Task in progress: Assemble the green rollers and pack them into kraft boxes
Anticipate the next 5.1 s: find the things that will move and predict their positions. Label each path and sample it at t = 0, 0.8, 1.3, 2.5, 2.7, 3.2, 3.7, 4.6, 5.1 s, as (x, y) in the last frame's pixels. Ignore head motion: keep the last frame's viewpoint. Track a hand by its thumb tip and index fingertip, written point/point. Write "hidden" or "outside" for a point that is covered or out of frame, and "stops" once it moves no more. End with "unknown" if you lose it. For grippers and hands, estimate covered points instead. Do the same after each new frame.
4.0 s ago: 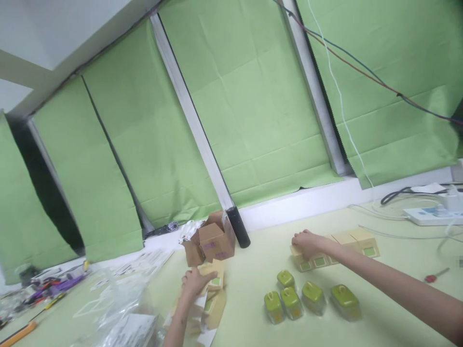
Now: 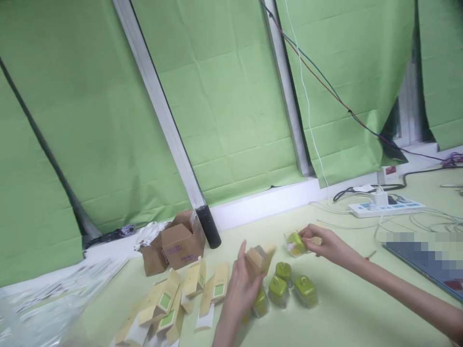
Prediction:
kraft box with green label: (259, 260) (236, 258) (205, 258) (205, 291) (205, 291) (205, 291) (205, 291) hidden hidden
kraft box with green label: (298, 247) (298, 247) (298, 247) (275, 280) (282, 283) (282, 269) (269, 252) (194, 273) (184, 277)
kraft box with green label: (311, 241) (311, 241) (311, 241) (311, 241) (311, 241) (311, 241) (311, 241) (310, 242) (269, 254)
green roller with loop: (295, 244) (332, 270) stops
green roller with loop: hidden hidden hidden hidden hidden (293, 260) (309, 267) stops
left hand: (261, 272)/(246, 246) (234, 251)/(239, 249) (211, 254)/(201, 252) (259, 295)/(272, 268) (263, 295)/(277, 269) (273, 285)/(280, 260) (272, 250)/(261, 247) (195, 265)/(176, 254) (271, 268)/(257, 231)
right hand: (303, 243)/(304, 250) (261, 260)/(251, 262) (276, 246)/(268, 234) (288, 276)/(285, 278) (291, 271)/(289, 275) (305, 250)/(306, 253) (315, 259)/(300, 244) (297, 241)/(290, 231) (285, 256)/(277, 239)

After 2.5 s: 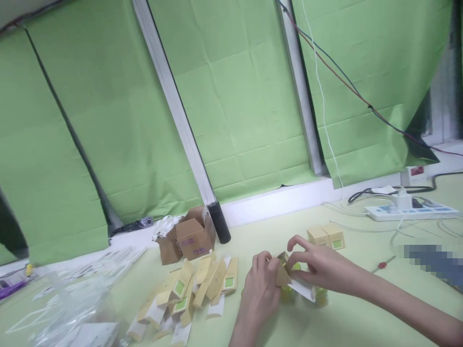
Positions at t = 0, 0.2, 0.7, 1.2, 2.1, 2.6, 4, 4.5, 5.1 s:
kraft box with green label: (284, 273) (291, 277) (291, 265) (277, 247) (207, 262) (198, 264) stops
kraft box with green label: (318, 237) (318, 237) (318, 237) (318, 237) (320, 241) (279, 248) (244, 250) (257, 250) (243, 269)
kraft box with green label: (334, 236) (334, 236) (334, 236) (334, 236) (334, 236) (334, 236) (334, 236) (334, 236) (321, 232)
green roller with loop: hidden hidden (303, 258) (319, 266) stops
left hand: (268, 287)/(281, 263) (272, 288)/(286, 265) (281, 280)/(289, 256) (281, 246)/(271, 242) (207, 256)/(189, 245) (280, 263)/(267, 227) (248, 253)/(232, 249) (250, 245)/(252, 243) (240, 243)/(227, 228)
right hand: (297, 271)/(294, 274) (300, 268)/(298, 271) (315, 248)/(316, 251) (326, 258)/(310, 243) (307, 239)/(300, 230) (295, 253)/(286, 236) (289, 246)/(290, 246) (278, 253)/(265, 254) (322, 235)/(318, 226)

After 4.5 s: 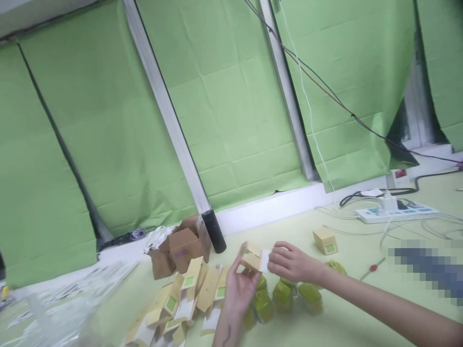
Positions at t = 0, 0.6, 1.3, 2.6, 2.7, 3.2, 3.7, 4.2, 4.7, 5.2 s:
kraft box with green label: (251, 259) (238, 280) (238, 280) hidden hidden hidden hidden hidden hidden hidden
kraft box with green label: (326, 241) (314, 238) (278, 276) (240, 250) (231, 257) (235, 272) stops
green roller with loop: (288, 261) (289, 263) (289, 263) (289, 263) (289, 263) (289, 263) (289, 263) (285, 253) (299, 231) (317, 246)
green roller with loop: hidden hidden hidden (312, 256) (312, 256) (298, 250) (295, 243) (299, 250) (305, 257) (305, 257)
clear plastic roller cover: hidden hidden hidden hidden hidden (299, 258) (268, 258) hidden hidden hidden
clear plastic roller cover: hidden hidden hidden hidden hidden hidden hidden (280, 260) (268, 248) hidden
left hand: (245, 255)/(247, 253) (235, 253)/(221, 237) (272, 289)/(278, 268) (241, 241)/(230, 239) (230, 245)/(221, 242) (291, 261)/(274, 237) (271, 255)/(267, 249) (284, 259)/(283, 253) (277, 247)/(275, 242) (309, 278)/(301, 251)
right hand: (273, 262)/(260, 263) (316, 241)/(312, 232) (285, 271)/(281, 272) (309, 236)/(306, 238) (315, 241)/(312, 237) (296, 243)/(297, 244) (292, 239)/(291, 235) (281, 247)/(280, 243) (296, 229)/(296, 224) (317, 279)/(311, 267)

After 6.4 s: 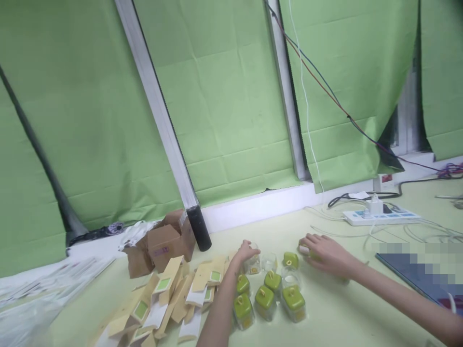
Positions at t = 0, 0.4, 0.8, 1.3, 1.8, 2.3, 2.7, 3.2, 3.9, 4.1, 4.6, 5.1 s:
green roller with loop: (225, 316) (225, 316) (225, 316) (225, 316) (225, 316) (225, 316) (225, 316) (225, 316) (225, 316) (225, 316) (225, 316) (226, 304)
green roller with loop: (243, 309) (243, 309) (243, 309) (243, 309) (243, 309) (243, 309) (244, 306) (249, 302) (226, 297) (231, 270) (252, 317) (252, 317)
green roller with loop: (265, 301) (265, 301) (265, 301) (265, 301) (265, 301) (265, 301) (263, 303) (259, 305) (245, 317) (243, 292) (272, 317) (272, 317)
green roller with loop: (293, 302) (295, 298) (296, 294) (344, 282) (333, 275) (358, 298) stops
green roller with loop: (273, 281) (273, 281) (275, 284) (324, 264) (313, 253) (332, 284) (323, 291) stops
green roller with loop: (305, 250) (320, 269) stops
clear plastic roller cover: hidden hidden hidden (306, 281) (304, 288) (302, 293) stops
clear plastic roller cover: hidden hidden hidden (337, 294) (327, 299) (310, 326) outside stops
clear plastic roller cover: hidden hidden hidden hidden hidden hidden hidden hidden (235, 325) (241, 342) (220, 333) (220, 333)
right hand: (302, 258)/(301, 255) (268, 282)/(273, 281) (277, 281)/(278, 281) (326, 252)/(328, 258) (320, 243)/(322, 249) (330, 275)/(340, 281) (253, 309)/(253, 290) (249, 294)/(249, 297) (232, 280)/(234, 290) (239, 262)/(238, 270) (250, 289)/(250, 283) (223, 299)/(224, 300)

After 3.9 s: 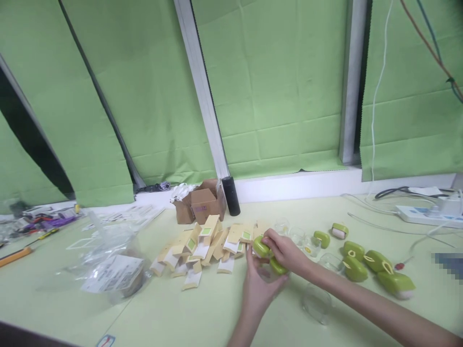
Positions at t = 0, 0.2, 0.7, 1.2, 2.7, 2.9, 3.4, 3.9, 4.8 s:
green roller with loop: (261, 248) (268, 229) (287, 265) (287, 265) hidden hidden hidden hidden hidden
green roller with loop: (278, 265) (278, 247) (307, 269) (307, 269) hidden hidden hidden hidden hidden
green roller with loop: hidden hidden hidden hidden (297, 256) (298, 262) (293, 267) (301, 274) (295, 265)
metal pry tool with red grip: (399, 266) (399, 266) (399, 266) (399, 266) hidden hidden (361, 239) (339, 274) (312, 281)
clear plastic roller cover: (263, 270) (267, 283) (250, 273) stops
left hand: (285, 280)/(254, 245) (272, 290)/(256, 260) (245, 296)/(234, 256) unknown
right hand: (266, 237)/(266, 245) (272, 225)/(271, 231) (278, 248)/(279, 244) (255, 250)/(255, 251) (366, 243)/(353, 241) (397, 256)/(391, 262) (356, 238)/(358, 237) (329, 270)/(332, 277) (317, 279)/(316, 293)

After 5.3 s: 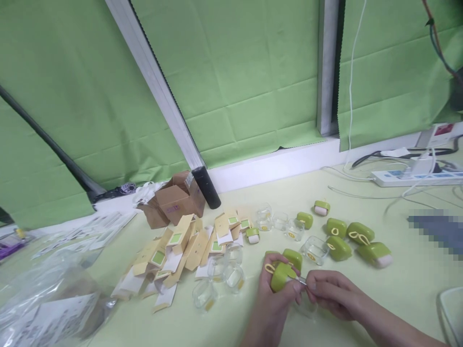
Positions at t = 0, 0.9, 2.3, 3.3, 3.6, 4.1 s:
green roller with loop: (283, 278) (299, 261) (290, 265) (289, 268) (264, 284) hidden
metal pry tool with red grip: (304, 281) (330, 265) hidden (312, 264) (312, 262) (313, 258)
left hand: (301, 286)/(286, 267) (298, 251)/(292, 246) (284, 259)/(289, 251) (282, 257)/(289, 257) (272, 281)/(268, 266) (275, 284)/(273, 254)
right hand: (304, 281)/(316, 304) (304, 275)/(297, 259) (300, 262)/(309, 278) (294, 269)/(308, 278) (309, 291)/(334, 300) (313, 259)/(332, 271)

